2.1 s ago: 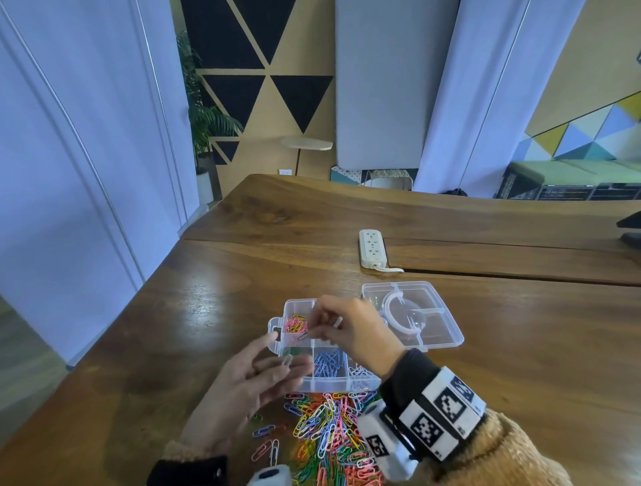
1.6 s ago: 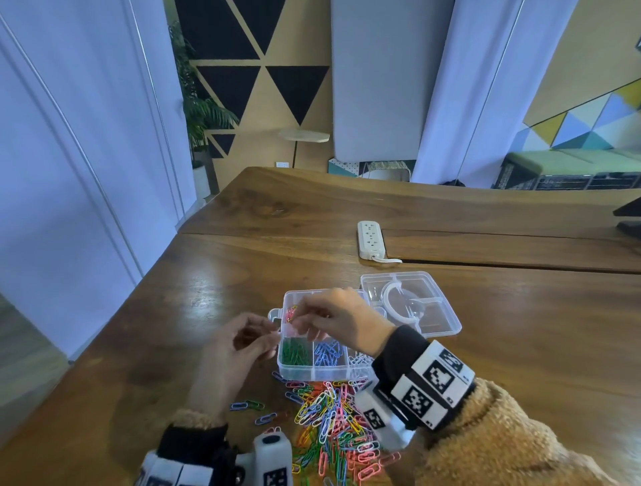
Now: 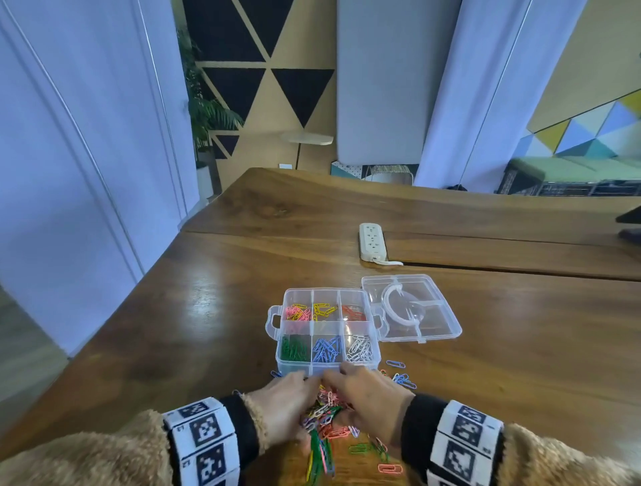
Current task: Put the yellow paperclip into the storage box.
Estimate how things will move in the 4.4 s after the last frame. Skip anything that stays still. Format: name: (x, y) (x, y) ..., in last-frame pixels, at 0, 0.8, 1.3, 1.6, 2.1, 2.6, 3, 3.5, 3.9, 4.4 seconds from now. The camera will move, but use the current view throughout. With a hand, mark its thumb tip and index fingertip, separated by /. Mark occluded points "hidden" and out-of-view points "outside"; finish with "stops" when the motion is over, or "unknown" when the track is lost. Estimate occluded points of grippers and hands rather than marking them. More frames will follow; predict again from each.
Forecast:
pile of colored paperclips: (325, 421) (344, 416) stops
yellow paperclip: hidden hidden hidden hidden hidden (323, 374) (323, 374) (325, 385) (323, 382) (332, 383)
green paperclip: hidden hidden hidden hidden hidden (324, 378) (325, 378) (334, 391) (337, 388) (341, 390)
white paperclips: hidden hidden hidden hidden hidden (314, 367) (315, 365) (318, 371) (319, 364) (329, 373)
left hand: (311, 436)/(314, 390) (312, 334)/(335, 336) (330, 349)/(351, 341) (328, 346)/(345, 339) (318, 335)/(354, 333) (322, 338)/(338, 331) (327, 338)/(333, 335) (333, 343)/(347, 347) (338, 344)/(360, 344) (344, 342)/(366, 341)
right hand: (335, 417)/(324, 382) (337, 361)/(333, 349) (340, 354)/(325, 350) (347, 355)/(333, 352) (329, 371)/(306, 354) (344, 360)/(325, 352) (334, 364)/(330, 360) (342, 374)/(342, 370) (329, 378)/(329, 367) (340, 367)/(342, 362)

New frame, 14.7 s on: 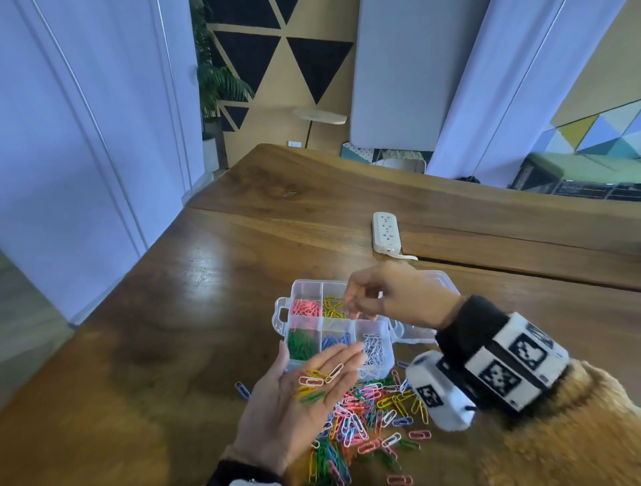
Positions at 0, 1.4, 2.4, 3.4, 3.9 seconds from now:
yellow paperclip: (309, 386) (321, 388) hidden hidden hidden
orange paperclip: hidden hidden (302, 383) (315, 361) (322, 350)
green paperclip: (312, 398) (328, 402) (303, 397) (322, 404) (321, 407)
white paperclips: (322, 378) hidden (317, 379) (336, 384) (341, 383)
left hand: (294, 344)/(353, 361) (316, 351)/(341, 359) (307, 353)/(353, 359) (302, 333)/(343, 358) (316, 341)/(363, 351)
right hand: (352, 301)/(348, 307) (322, 395)/(308, 388) (349, 289)/(341, 293) (325, 388)/(316, 377) (321, 358)/(321, 341)

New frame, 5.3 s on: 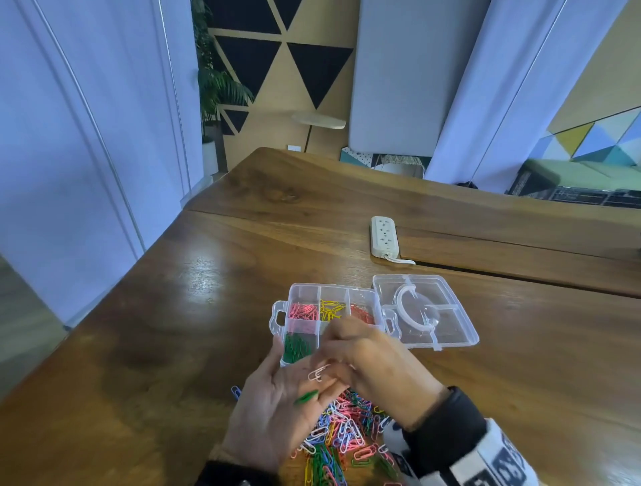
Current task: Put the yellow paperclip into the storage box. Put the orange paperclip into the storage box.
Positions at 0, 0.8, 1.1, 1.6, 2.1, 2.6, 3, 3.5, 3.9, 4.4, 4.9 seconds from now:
pile of colored paperclips: (344, 429) (344, 429) (344, 429) (344, 429) (327, 454) (329, 452) (354, 462) (383, 452) stops
green paperclip: (306, 397) (292, 416) hidden hidden hidden hidden hidden hidden hidden hidden hidden
white paperclips: (319, 373) (354, 355) hidden hidden hidden hidden hidden hidden hidden hidden hidden
handful of mixed paperclips: hidden hidden hidden hidden hidden hidden (349, 398) (340, 368) (346, 382) stops
left hand: (260, 336)/(334, 314) (296, 362)/(326, 365) (281, 315)/(276, 344) (312, 325)/(311, 337) (253, 463)/(256, 348) (314, 461)/(319, 391) (332, 422)/(328, 392) (342, 350)/(370, 351) (346, 353)/(357, 348) (357, 350)/(383, 351) (361, 347)/(382, 350)
right hand: (326, 363)/(312, 366) (354, 358)/(345, 356) (376, 327)/(367, 333) (368, 354)/(351, 357) outside/(313, 400) (348, 447)/(330, 425) (353, 403)/(340, 390) (347, 366)/(340, 363) (367, 374)/(344, 364) (373, 368)/(357, 366) (360, 389)/(347, 367)

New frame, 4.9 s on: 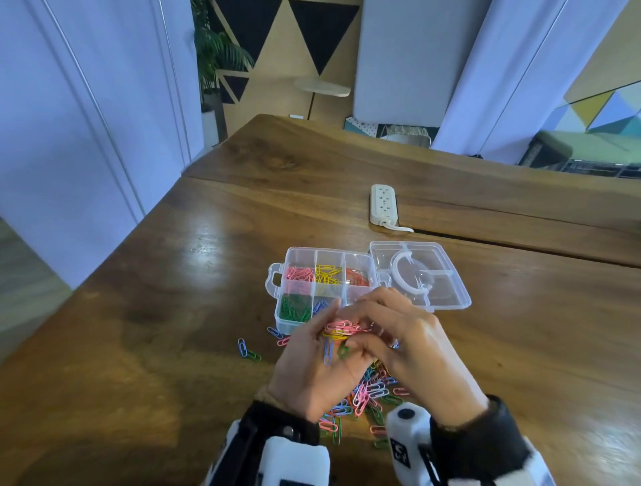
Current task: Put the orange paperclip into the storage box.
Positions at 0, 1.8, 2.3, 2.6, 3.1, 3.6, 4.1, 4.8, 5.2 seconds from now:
handful of mixed paperclips: (340, 334) (340, 339) (339, 339) (338, 340) (336, 340) (328, 295) (317, 301) (302, 307) (240, 298)
pink paperclips: (344, 328) (355, 338) (355, 332) (360, 330) (353, 330) (344, 288) (342, 291) (335, 283) (340, 263)
left hand: (352, 301)/(371, 304) (336, 303)/(373, 291) unknown
right hand: (350, 340)/(338, 320) (364, 327)/(368, 332) (344, 346)/(349, 330) (346, 346)/(349, 333) (347, 338)/(345, 335) (340, 301)/(341, 291) (335, 301)/(333, 293) (333, 289)/(332, 283) (345, 254)/(336, 258)

